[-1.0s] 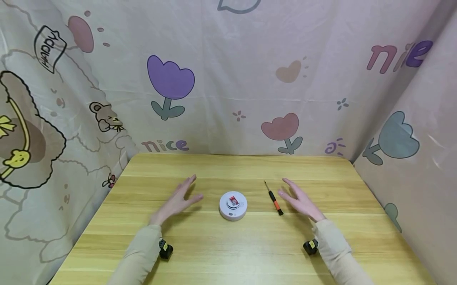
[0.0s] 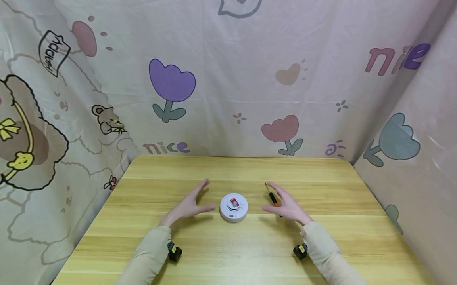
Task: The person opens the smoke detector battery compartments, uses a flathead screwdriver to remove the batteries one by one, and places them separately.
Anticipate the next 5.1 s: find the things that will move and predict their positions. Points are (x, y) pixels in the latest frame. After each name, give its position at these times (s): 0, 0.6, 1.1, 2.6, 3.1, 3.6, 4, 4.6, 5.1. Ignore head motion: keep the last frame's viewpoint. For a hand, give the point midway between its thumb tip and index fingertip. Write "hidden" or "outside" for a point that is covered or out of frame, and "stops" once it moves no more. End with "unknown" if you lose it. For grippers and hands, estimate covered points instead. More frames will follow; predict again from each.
left hand: (205, 195) (211, 198) (215, 201) (222, 208) (222, 209) (223, 209) (223, 208) (222, 208) (221, 205)
right hand: (262, 197) (251, 201) (245, 203) (237, 210) (237, 210) (236, 210) (237, 211) (239, 210) (240, 206)

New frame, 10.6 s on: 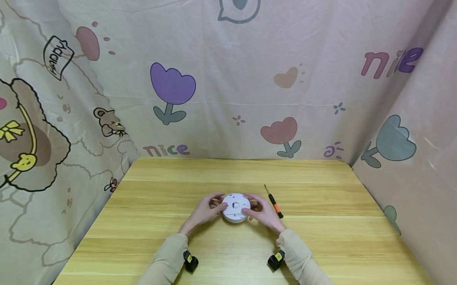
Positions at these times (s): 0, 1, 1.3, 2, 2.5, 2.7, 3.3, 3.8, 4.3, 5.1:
left hand: (221, 202) (226, 208) stops

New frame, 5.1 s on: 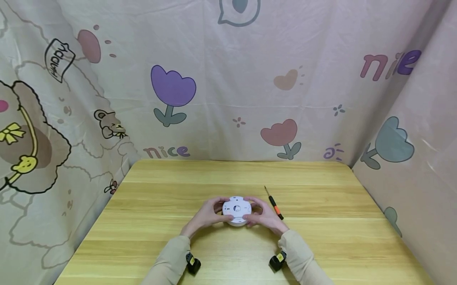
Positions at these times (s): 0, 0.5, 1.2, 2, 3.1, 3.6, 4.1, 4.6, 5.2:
white oval mounting plate: (236, 209) (235, 209) (235, 209) (234, 210) (237, 207) (242, 206) (248, 204) (257, 201) (269, 199)
right hand: (240, 211) (238, 211) (237, 212) (236, 213) (239, 212) (243, 211) (250, 209) (259, 207) (272, 205)

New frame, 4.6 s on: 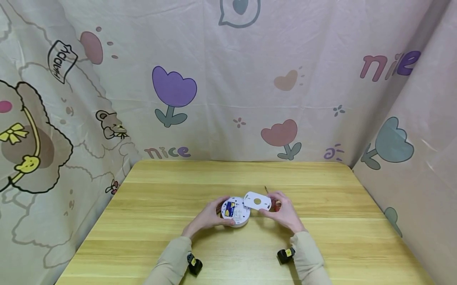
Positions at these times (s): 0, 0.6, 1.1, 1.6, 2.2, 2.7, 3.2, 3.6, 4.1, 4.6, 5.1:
white oval mounting plate: (257, 201) (270, 199) (281, 198) (291, 199) (294, 201) stops
right hand: (259, 207) (272, 205) (284, 204) (293, 206) (297, 206) (297, 208) (298, 207) (299, 204) (294, 202) (283, 201) (272, 203)

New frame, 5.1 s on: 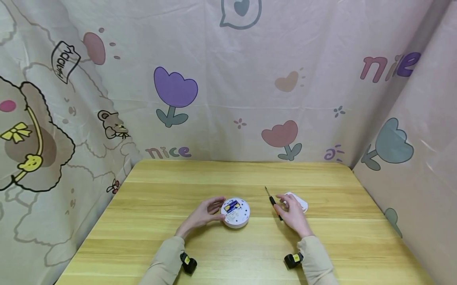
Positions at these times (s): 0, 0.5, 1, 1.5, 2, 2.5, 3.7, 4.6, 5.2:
right hand: (272, 203) (259, 206) (247, 208) (241, 214) (240, 214) (240, 215) (269, 204) (272, 210) (269, 200)

